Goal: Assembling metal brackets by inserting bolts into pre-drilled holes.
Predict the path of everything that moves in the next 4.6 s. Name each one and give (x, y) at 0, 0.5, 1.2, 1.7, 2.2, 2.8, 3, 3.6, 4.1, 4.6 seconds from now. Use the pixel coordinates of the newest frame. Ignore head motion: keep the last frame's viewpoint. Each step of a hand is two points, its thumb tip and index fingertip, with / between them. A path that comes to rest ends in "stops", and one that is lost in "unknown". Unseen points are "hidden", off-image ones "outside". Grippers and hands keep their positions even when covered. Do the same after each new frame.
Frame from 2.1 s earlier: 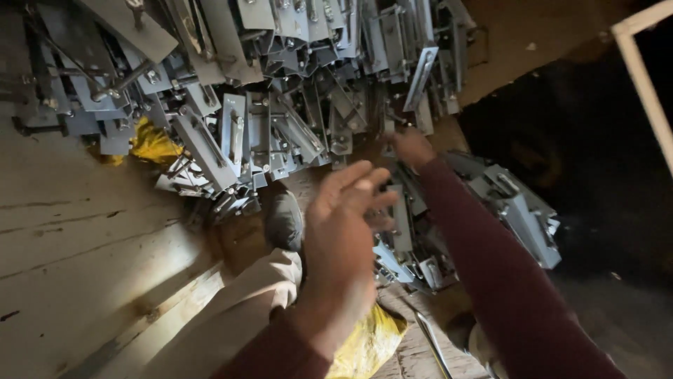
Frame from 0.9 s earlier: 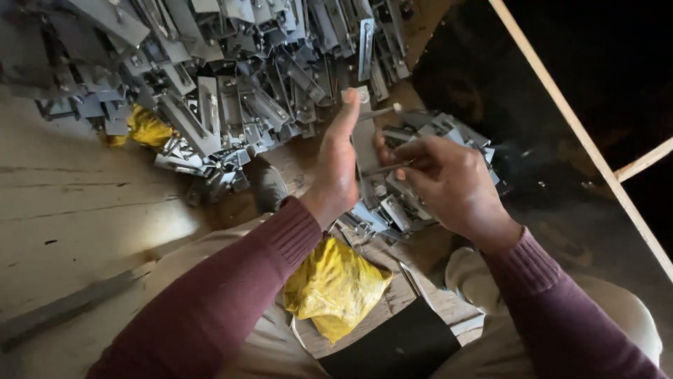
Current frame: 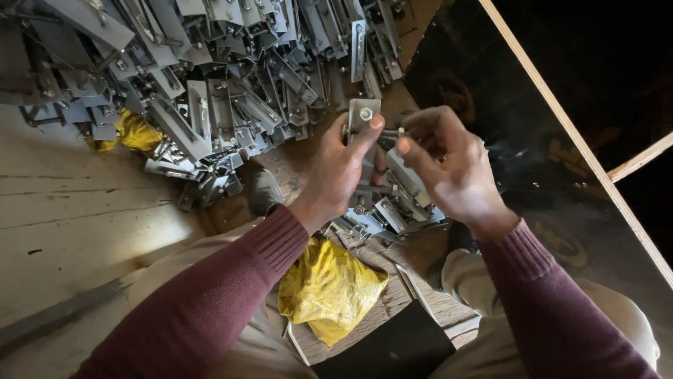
gray metal angle bracket with bolts: (364, 149) (370, 150) (345, 141) (349, 143) (344, 143) (375, 157) (383, 161) (381, 171) (380, 174) (383, 177)
left hand: (382, 120)/(379, 130) (392, 129)/(391, 130) (357, 96)/(357, 115) (360, 101)/(359, 120) (342, 97)/(355, 110) (357, 109)/(373, 116) (367, 110)/(383, 115) (371, 118)/(389, 122) (364, 118)/(386, 126) (365, 125)/(387, 133)
right hand: (398, 137)/(403, 137) (413, 129)/(402, 171) (382, 169)/(387, 171) (374, 175)/(386, 177) (396, 149)/(400, 161) (401, 135)/(417, 104) (406, 134)/(416, 107) (419, 121)/(406, 135) (418, 128)/(414, 135) (421, 130)/(413, 133)

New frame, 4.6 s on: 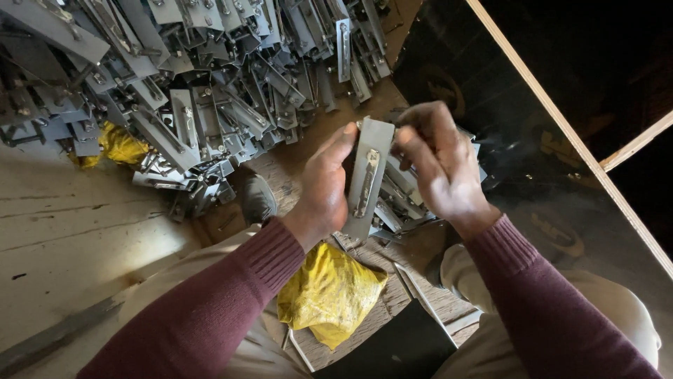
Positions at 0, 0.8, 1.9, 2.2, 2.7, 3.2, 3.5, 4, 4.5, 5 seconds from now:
gray metal angle bracket with bolts: (368, 178) (357, 165) (332, 144) (336, 146) (333, 142) (343, 164) (344, 173) (360, 169) hidden hidden
left hand: (347, 126)/(370, 132) (337, 114)/(355, 118) (305, 106)/(322, 109) (307, 111)/(327, 112) (305, 106)/(325, 105) (344, 120)/(332, 123) (365, 159)/(330, 155) (373, 172)/(344, 152) (396, 172)/(362, 152) (394, 139)/(383, 122)
right hand: (403, 128)/(396, 131) (396, 142)/(389, 159) (358, 180)/(363, 197) (366, 172)/(377, 203) (363, 174)/(368, 203) (412, 111)/(398, 138) (403, 112)/(394, 134) (399, 119)/(394, 135) (388, 128)/(389, 140) (392, 111)/(391, 121)

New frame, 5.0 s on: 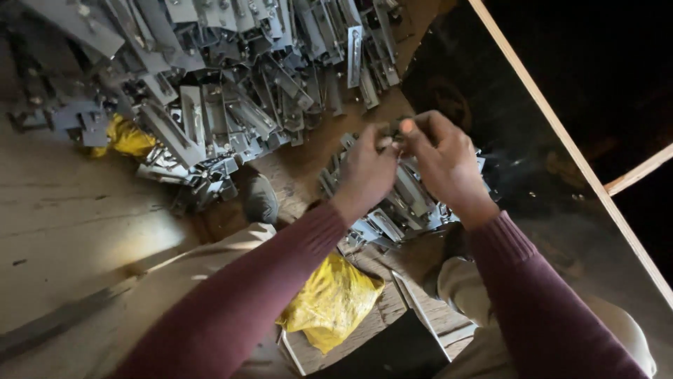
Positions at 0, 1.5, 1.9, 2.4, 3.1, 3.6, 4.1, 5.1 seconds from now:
gray metal angle bracket with bolts: (354, 57) (343, 75) (366, 137) (382, 156) (369, 154) (365, 157) (367, 157) (367, 165)
left hand: (404, 148)/(393, 131) (281, 65)/(294, 79) (357, 100)/(373, 108) (416, 151)/(401, 134) (383, 125)/(383, 133) (379, 127)/(382, 134) (382, 132)/(385, 137) (388, 157)/(367, 132)
right hand: (403, 121)/(402, 130) (354, 68)/(339, 66) (391, 119)/(381, 115) (381, 160)/(386, 143) (410, 119)/(395, 154) (401, 133)/(393, 144) (410, 132)/(401, 151) (405, 143)/(402, 167)

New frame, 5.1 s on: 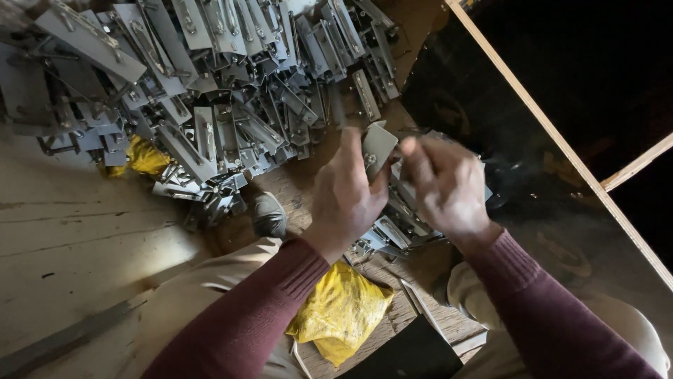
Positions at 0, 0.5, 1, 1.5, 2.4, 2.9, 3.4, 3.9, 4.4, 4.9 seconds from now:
gray metal angle bracket with bolts: (370, 168) (370, 170) (365, 168) (341, 151) (334, 153) (334, 160) (334, 157) (360, 164) (372, 176) (373, 177)
left hand: (389, 160)/(369, 137) (385, 168)/(359, 137) (379, 161)/(354, 133) (343, 110)/(338, 116) (340, 118)/(333, 126) (350, 127)/(321, 131) (353, 125)/(327, 127) (366, 134)/(365, 139) (388, 144)/(394, 147) (388, 149)/(394, 152)
right hand: (405, 146)/(403, 170) (408, 144)/(407, 172) (411, 138)/(395, 175) (383, 179)/(379, 167) (384, 196)/(383, 179) (366, 197)/(388, 210) (365, 205)/(385, 213) (385, 158)/(403, 135) (399, 144)/(390, 160) (398, 143)/(393, 177)

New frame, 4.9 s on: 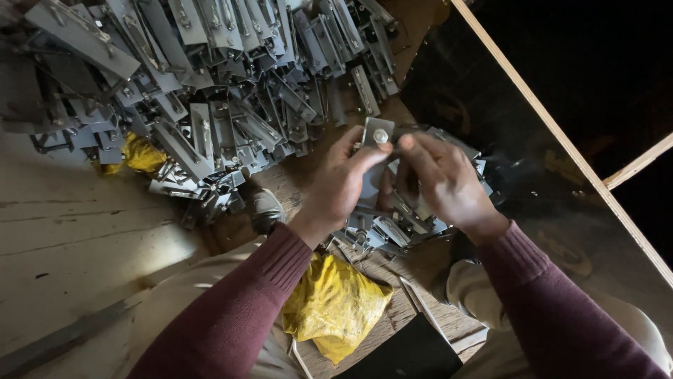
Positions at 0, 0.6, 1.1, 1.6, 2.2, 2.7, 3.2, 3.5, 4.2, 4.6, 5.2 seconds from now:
gray metal angle bracket with bolts: (371, 175) (369, 172) (370, 173) (366, 169) (385, 160) (424, 182) (426, 174) hidden hidden hidden hidden
gray metal angle bracket with bolts: (365, 91) (365, 91) (365, 91) (365, 91) (365, 91) (365, 91) (365, 91) (365, 91) (373, 94) (362, 78) (339, 148)
left hand: (387, 145)/(393, 149) (385, 141)/(390, 143) (385, 143)/(394, 148) (359, 131)/(377, 134) (375, 138)/(392, 146) (371, 149)/(368, 145) (379, 161)/(380, 153) (350, 154)/(349, 131) (332, 155)/(342, 156) (329, 155)/(335, 152) (338, 115)/(385, 121)
right hand: (397, 140)/(392, 174) (400, 142)/(391, 171) (421, 125)/(397, 165) (390, 147)/(356, 180) (405, 157)/(381, 151) (406, 213)/(415, 196) (393, 197)/(405, 194) (381, 161)/(396, 145) (376, 101)/(387, 98) (380, 83)/(379, 88) (385, 132)/(358, 148)

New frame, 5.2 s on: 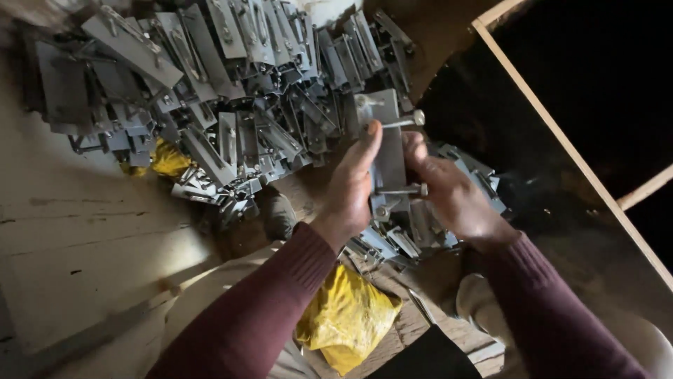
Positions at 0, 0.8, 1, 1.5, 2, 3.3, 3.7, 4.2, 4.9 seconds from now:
gray metal angle bracket with bolts: (383, 153) (402, 168) (400, 168) (403, 169) (410, 173) (383, 159) (373, 163) (368, 166) (367, 162)
left hand: (375, 123)/(414, 131) (414, 143)/(414, 156) (404, 141)/(406, 155) (407, 146)/(413, 158) (413, 147)/(417, 157) (374, 124)/(384, 146) (388, 138)/(357, 146) (377, 153)/(355, 154) (372, 152)/(350, 147)
right hand: (415, 142)/(386, 156) (431, 151)/(423, 155) (429, 150)/(421, 156) (425, 160)/(423, 161) (451, 141)/(426, 186) (405, 193)/(416, 194) (411, 195)/(414, 179) (392, 210)/(403, 215) (391, 207)/(405, 215)

